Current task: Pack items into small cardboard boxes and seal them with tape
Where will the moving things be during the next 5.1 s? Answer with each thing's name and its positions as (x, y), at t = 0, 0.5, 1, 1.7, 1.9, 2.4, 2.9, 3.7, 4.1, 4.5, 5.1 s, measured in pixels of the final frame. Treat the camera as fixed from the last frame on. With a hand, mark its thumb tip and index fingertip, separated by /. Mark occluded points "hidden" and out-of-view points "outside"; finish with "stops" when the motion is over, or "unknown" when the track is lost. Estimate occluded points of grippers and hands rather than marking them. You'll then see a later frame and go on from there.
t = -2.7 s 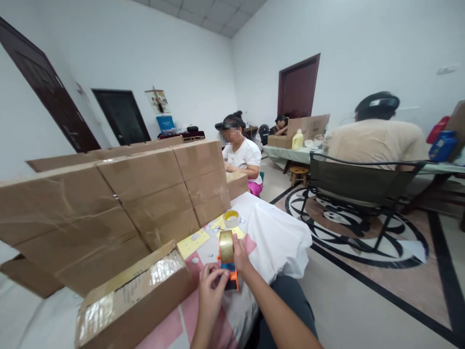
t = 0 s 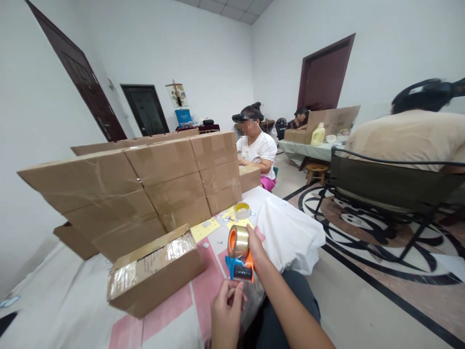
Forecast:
small taped cardboard box: (156, 272) (156, 272) (156, 272) (156, 272) (156, 272) (157, 268) (164, 261) (163, 262) (159, 265) stops
left hand: (241, 283)/(241, 295) (239, 286)/(239, 294) (214, 281)/(215, 275) (194, 286)/(197, 281) (186, 289)/(188, 282) (151, 282)/(149, 272) (153, 279)/(152, 254) (166, 276)/(171, 255) (167, 269)/(172, 256) (166, 270)/(172, 256) (167, 269)/(169, 249)

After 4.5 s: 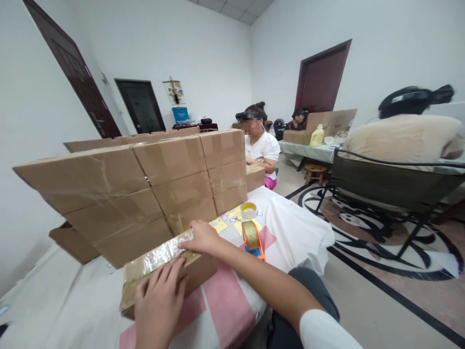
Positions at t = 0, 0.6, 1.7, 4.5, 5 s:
small taped cardboard box: (169, 269) (168, 267) (160, 280) hidden (165, 278)
left hand: (179, 274)/(183, 259) (180, 273)/(182, 251) (170, 300)/(174, 274) unknown
right hand: (173, 251)/(188, 233) (243, 199)/(242, 199) (225, 229)/(232, 226) (208, 270)/(210, 266) (207, 282)/(202, 248)

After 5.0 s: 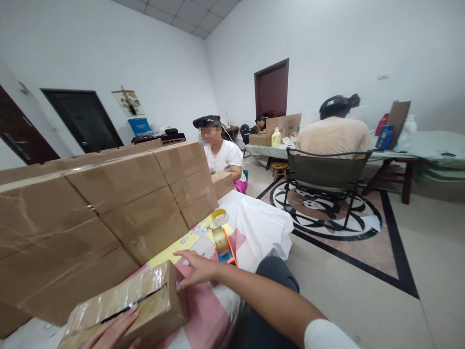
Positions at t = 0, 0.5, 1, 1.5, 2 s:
small taped cardboard box: (127, 312) (111, 336) (111, 329) (108, 332) (112, 336)
right hand: (176, 301)/(169, 267) (161, 346)/(158, 306) (152, 342)/(155, 315) (150, 343)/(156, 320) outside/(150, 319)

